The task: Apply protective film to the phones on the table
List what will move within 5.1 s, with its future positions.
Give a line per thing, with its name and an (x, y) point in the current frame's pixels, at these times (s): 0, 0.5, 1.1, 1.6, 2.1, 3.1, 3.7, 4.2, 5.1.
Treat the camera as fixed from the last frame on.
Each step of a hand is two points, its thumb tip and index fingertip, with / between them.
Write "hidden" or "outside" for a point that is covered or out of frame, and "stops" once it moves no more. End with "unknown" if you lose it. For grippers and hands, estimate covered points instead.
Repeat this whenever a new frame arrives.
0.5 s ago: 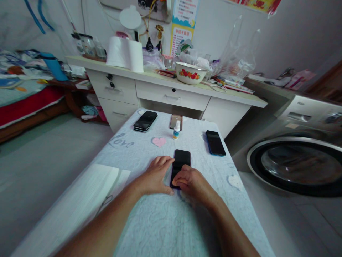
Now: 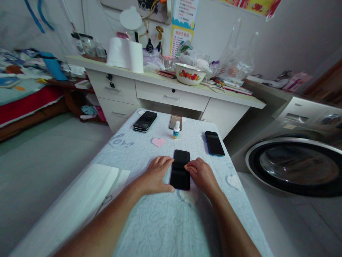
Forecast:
small orange wipe: (186, 168) (183, 191) (187, 181) (188, 170) (188, 163) (187, 153) (182, 151) (184, 152) hidden
right hand: (188, 168)/(186, 168) (186, 191)/(183, 194) (189, 182)/(186, 181) (190, 169)/(188, 169) (190, 162)/(188, 163) (188, 152)/(188, 154) (184, 149)/(182, 151) (187, 151)/(183, 151) (179, 150)/(177, 151)

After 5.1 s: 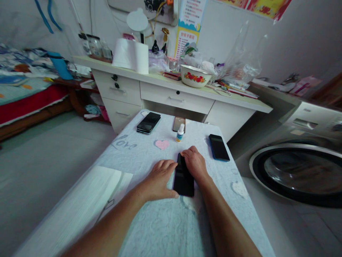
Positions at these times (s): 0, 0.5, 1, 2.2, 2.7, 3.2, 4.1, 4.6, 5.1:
small orange wipe: hidden hidden hidden hidden (177, 174) (175, 184) (191, 159) (183, 162) (190, 158)
left hand: (176, 195)/(180, 165) (175, 196)/(179, 165) (175, 195)/(179, 165) (176, 195)/(176, 157) (175, 195)/(176, 158) (175, 195)/(176, 159) (176, 195)/(178, 161) (175, 195)/(178, 163) (175, 196)/(179, 166)
right hand: (184, 153)/(182, 154) (184, 153)/(181, 154) (181, 154)/(179, 154) (181, 162)/(177, 162) (180, 173)/(176, 175) (180, 183)/(174, 186) (193, 158)/(190, 158) (185, 162)/(181, 161) (192, 157)/(189, 157)

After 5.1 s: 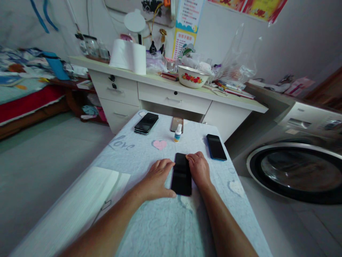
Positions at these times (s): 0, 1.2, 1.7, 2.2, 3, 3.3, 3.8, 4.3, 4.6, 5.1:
small orange wipe: (188, 158) (183, 167) (187, 162) (185, 166) (184, 168) (185, 168) (184, 172) (182, 174) (184, 170) (188, 169)
right hand: (189, 157)/(186, 157) (185, 166)/(181, 167) (189, 162)/(185, 161) (187, 166)/(184, 166) (186, 167)/(183, 168) (187, 167)/(184, 168) (185, 171)/(183, 171) (184, 175)/(181, 175) (185, 170)/(183, 169) (190, 168)/(188, 169)

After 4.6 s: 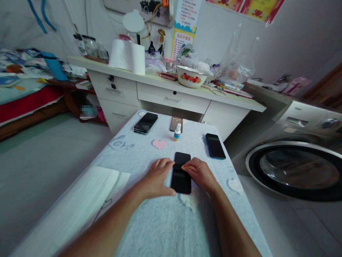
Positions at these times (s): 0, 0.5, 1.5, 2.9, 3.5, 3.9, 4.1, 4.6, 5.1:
small orange wipe: (183, 168) (188, 168) (188, 182) (188, 193) (184, 174) (184, 170) (183, 177) (187, 191) (185, 186)
right hand: (185, 168)/(182, 168) (189, 167)/(187, 167) (190, 183)/(189, 182) (190, 195)/(189, 195) (186, 174)/(184, 175) (185, 170)/(182, 170) (185, 176)/(182, 177) (187, 192)/(186, 192) (187, 186)/(185, 187)

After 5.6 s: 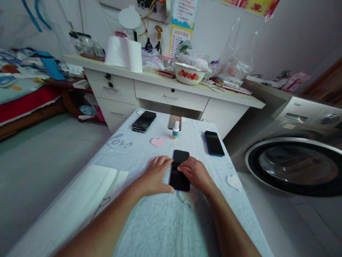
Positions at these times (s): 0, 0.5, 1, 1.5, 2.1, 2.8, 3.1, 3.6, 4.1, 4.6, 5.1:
black phone with purple frame: (180, 170) (180, 170) (180, 170) (180, 170) (180, 170) (180, 170) (180, 170) (178, 163) stops
small orange wipe: (179, 169) (176, 178) (183, 189) (181, 190) (171, 189) (183, 193) (180, 187) (179, 178) (181, 180) (171, 179) (184, 180)
left hand: (171, 190)/(175, 162) (171, 191)/(175, 162) (171, 191)/(176, 162) (169, 176)/(175, 163) (167, 177)/(175, 163) (169, 193)/(175, 163) (170, 191)/(174, 163) (169, 181)/(173, 161) (169, 173)/(172, 161) (165, 165)/(171, 162) (168, 166)/(167, 170)
right hand: (181, 168)/(178, 170) (179, 178)/(175, 178) (185, 189)/(182, 191) (185, 189)/(181, 193) (175, 189)/(170, 193) (185, 194)/(182, 195) (183, 188)/(181, 189) (180, 179)/(180, 178) (185, 180)/(180, 182) (176, 180)/(171, 181) (188, 180)/(185, 181)

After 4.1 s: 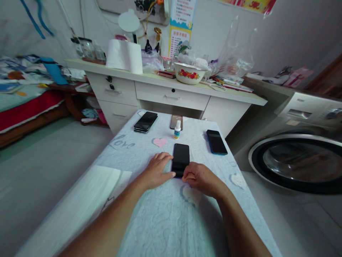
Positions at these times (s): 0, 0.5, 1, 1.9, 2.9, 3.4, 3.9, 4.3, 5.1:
small orange wipe: (184, 179) (174, 178) (188, 179) (187, 163) (182, 163) (186, 157) (194, 152) (185, 157) (178, 160)
left hand: (173, 173)/(175, 160) (168, 164)/(173, 161) (171, 165)/(170, 169) (173, 178)/(170, 169) (175, 167)/(174, 160) (172, 164)/(175, 158) (173, 166)/(179, 163) (172, 167)/(175, 165) (172, 167)/(174, 166)
right hand: (188, 179)/(183, 181) (179, 179)/(174, 180) (192, 178)/(188, 180) (189, 162)/(187, 164) (183, 163)/(181, 164) (189, 159)/(186, 157) (196, 154)/(193, 150) (189, 160)/(183, 155) (182, 164)/(176, 159)

